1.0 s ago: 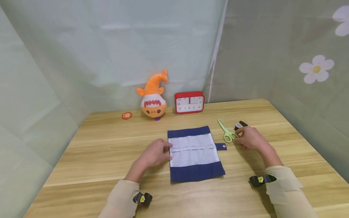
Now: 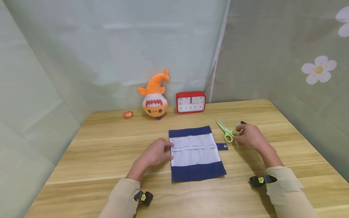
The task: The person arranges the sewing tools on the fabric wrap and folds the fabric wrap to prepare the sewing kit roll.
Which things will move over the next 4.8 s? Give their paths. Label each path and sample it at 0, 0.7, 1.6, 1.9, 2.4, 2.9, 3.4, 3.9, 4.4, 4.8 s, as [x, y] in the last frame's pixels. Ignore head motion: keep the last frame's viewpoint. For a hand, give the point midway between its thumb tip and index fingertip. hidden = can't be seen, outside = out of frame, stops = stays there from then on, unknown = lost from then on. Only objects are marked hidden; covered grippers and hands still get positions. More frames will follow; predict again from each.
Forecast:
light green scissors: [227, 131] [224, 130] [222, 123] [217, 127] [213, 130] [204, 132] [200, 134] [196, 136] [194, 138] [193, 138]
right hand: [229, 135] [228, 131] [226, 127] [224, 128] [218, 129] [210, 129] [205, 128] [199, 128] [197, 130] [195, 129]

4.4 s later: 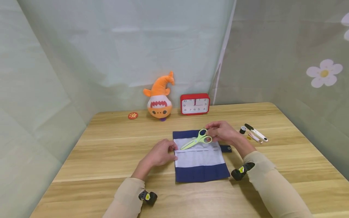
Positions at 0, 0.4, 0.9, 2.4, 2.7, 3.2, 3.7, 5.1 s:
light green scissors: [198, 140] [197, 140] [192, 138] [184, 141] [184, 141] [183, 141] [182, 143] [181, 149]
right hand: [200, 132] [199, 131] [190, 127] [186, 133] [184, 134] [182, 134] [180, 135] [179, 141]

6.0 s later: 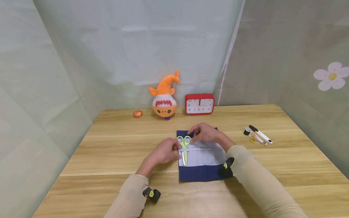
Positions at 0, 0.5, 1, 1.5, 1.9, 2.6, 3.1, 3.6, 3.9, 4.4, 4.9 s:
black thread spool: [246, 131] [246, 131] [246, 131] [246, 131] [247, 131] [246, 130] [218, 125] [198, 138] [197, 142] stops
left hand: [174, 154] [178, 149] [185, 150] stops
right hand: [183, 138] [210, 124] [235, 123] [243, 127] [243, 129] [241, 129] [213, 125] [193, 137] [192, 141] stops

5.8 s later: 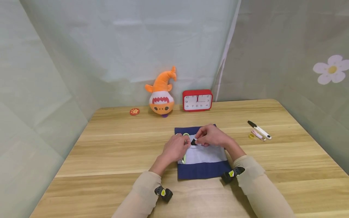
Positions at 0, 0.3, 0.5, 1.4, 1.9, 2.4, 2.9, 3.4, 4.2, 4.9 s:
right hand: [190, 141] [190, 141] [189, 140] [187, 141] [188, 142] [188, 141] [189, 145] [188, 145] [188, 147] [188, 148]

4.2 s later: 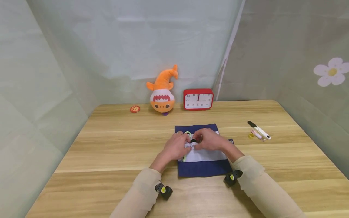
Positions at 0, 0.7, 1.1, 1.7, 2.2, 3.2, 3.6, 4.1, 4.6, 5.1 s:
left hand: [185, 146] [185, 146] [185, 146] [185, 146] [185, 146] [189, 145] [194, 145] stops
right hand: [188, 146] [188, 146] [187, 147] [188, 146] [188, 146] [247, 122] [261, 131] [262, 135] [261, 134] [261, 129]

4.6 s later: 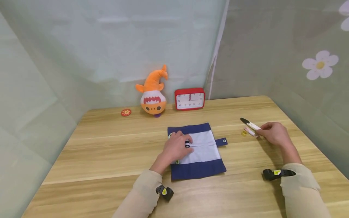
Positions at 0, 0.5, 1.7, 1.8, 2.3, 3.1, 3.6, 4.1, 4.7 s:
white thread snips with black cap: [252, 125] [250, 123] [236, 121] [234, 122] [220, 123] [203, 130] [200, 133] [198, 133] [194, 137]
right hand: [254, 131] [254, 126] [241, 122] [240, 121] [224, 120] [206, 123] [203, 124] [198, 124] [189, 126]

